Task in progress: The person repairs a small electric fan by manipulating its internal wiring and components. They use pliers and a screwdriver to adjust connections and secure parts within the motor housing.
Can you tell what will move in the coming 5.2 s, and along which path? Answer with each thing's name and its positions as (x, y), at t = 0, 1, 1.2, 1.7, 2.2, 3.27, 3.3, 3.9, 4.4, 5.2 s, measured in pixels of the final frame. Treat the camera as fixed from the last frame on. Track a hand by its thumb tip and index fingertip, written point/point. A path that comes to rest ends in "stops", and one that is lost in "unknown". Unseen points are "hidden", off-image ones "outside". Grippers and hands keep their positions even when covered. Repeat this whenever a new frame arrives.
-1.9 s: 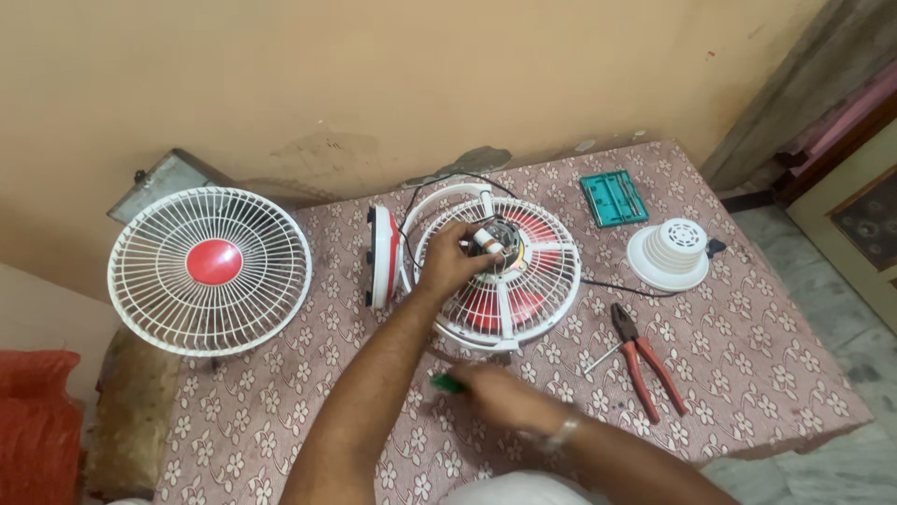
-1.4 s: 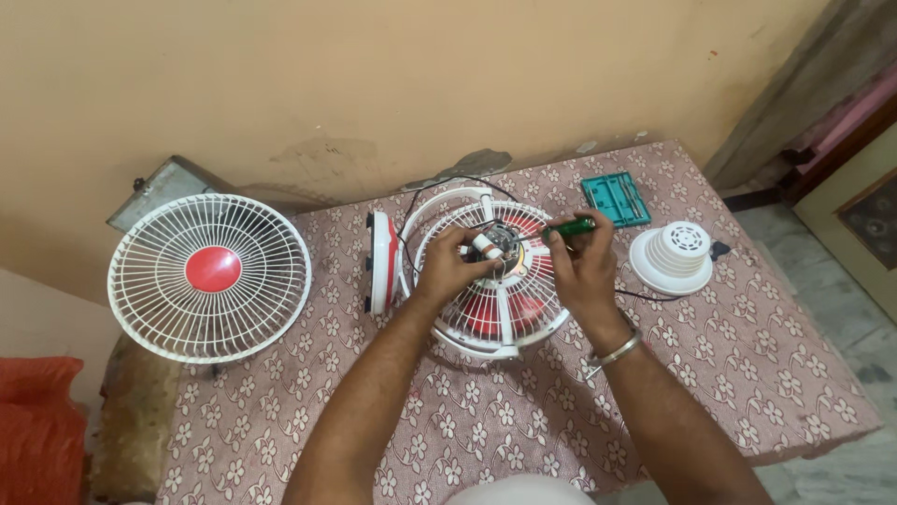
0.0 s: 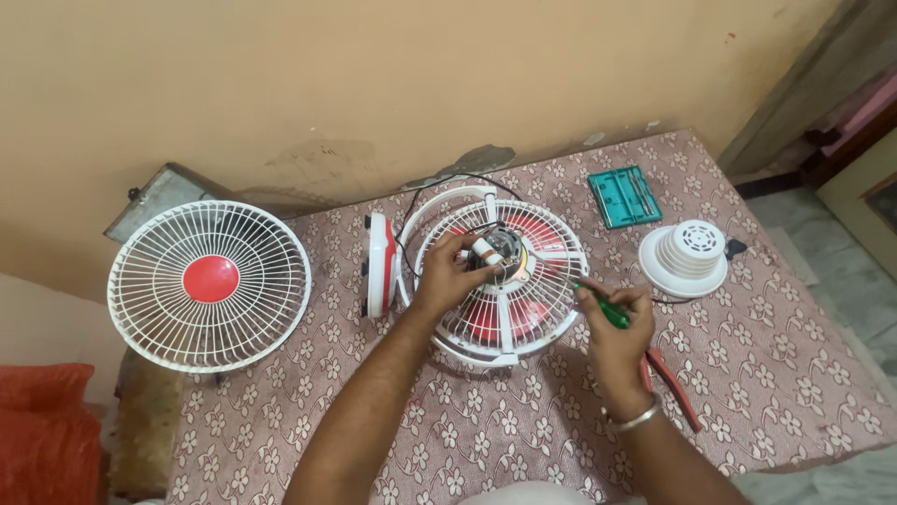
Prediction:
green-handled screwdriver: (600, 300) (532, 293) (529, 292) (524, 287) (506, 325) (527, 285) (527, 285) (525, 289) (519, 288) (511, 286)
right hand: (586, 292)/(609, 296) (534, 319)/(527, 280) (532, 320)/(523, 280) (526, 321)/(518, 283) (523, 356)/(504, 322) (558, 324)/(526, 284) (563, 326)/(526, 284) (567, 319)/(527, 286) (538, 323)/(520, 291) (518, 322)/(513, 281)

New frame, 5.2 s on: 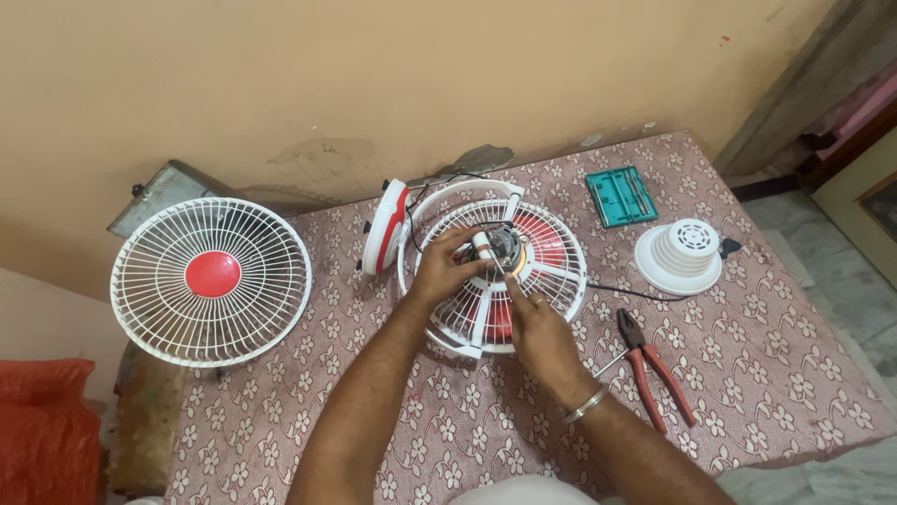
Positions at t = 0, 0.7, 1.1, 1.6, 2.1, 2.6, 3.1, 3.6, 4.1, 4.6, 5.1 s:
green-handled screwdriver: (507, 279) (514, 277) (513, 275) (513, 276) (564, 326) (569, 347) (516, 282) (508, 282) (510, 279) (512, 281) (502, 280)
white cylindrical capacitor: (482, 247) (480, 245) (479, 245) (478, 250) (478, 250) (482, 307) (486, 365) stops
left hand: (489, 266)/(482, 228) (489, 264)/(483, 226) (491, 262)/(483, 225) (495, 263)/(484, 223) (503, 258)/(461, 246) (496, 314)/(470, 335) (492, 253)/(491, 228) (490, 248)/(490, 237) (489, 248)/(488, 237) stops
right hand: (514, 315)/(510, 274) (542, 316)/(517, 277) (521, 310)/(516, 279) (529, 328)/(518, 273) (562, 355)/(562, 315) (555, 350)/(563, 312) (518, 316)/(514, 278) (508, 307)/(506, 276) (514, 313)/(509, 278) (508, 300)/(510, 271) (502, 306)/(503, 270)

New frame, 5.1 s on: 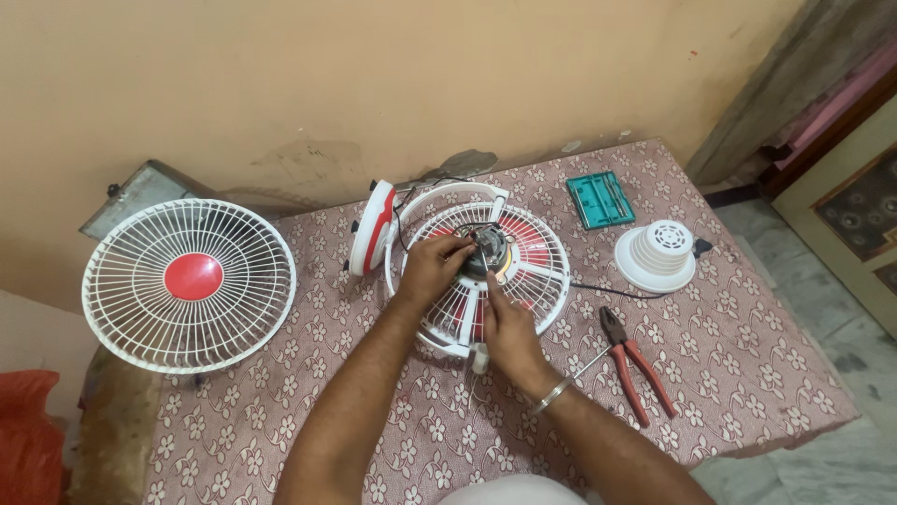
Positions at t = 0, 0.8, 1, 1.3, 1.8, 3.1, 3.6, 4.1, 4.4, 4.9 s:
green-handled screwdriver: (489, 282) (492, 277) (490, 277) (489, 285) (490, 278) (482, 280) (481, 280) (478, 278) (480, 277) (535, 336)
right hand: (489, 307)/(490, 272) (488, 294)/(488, 263) (487, 298)/(488, 270) (484, 303)/(487, 273) (487, 295)/(489, 268) (482, 287)/(481, 263) (474, 293)/(482, 266) (471, 297)/(481, 266) (473, 296)/(479, 264) (530, 357)/(531, 321)

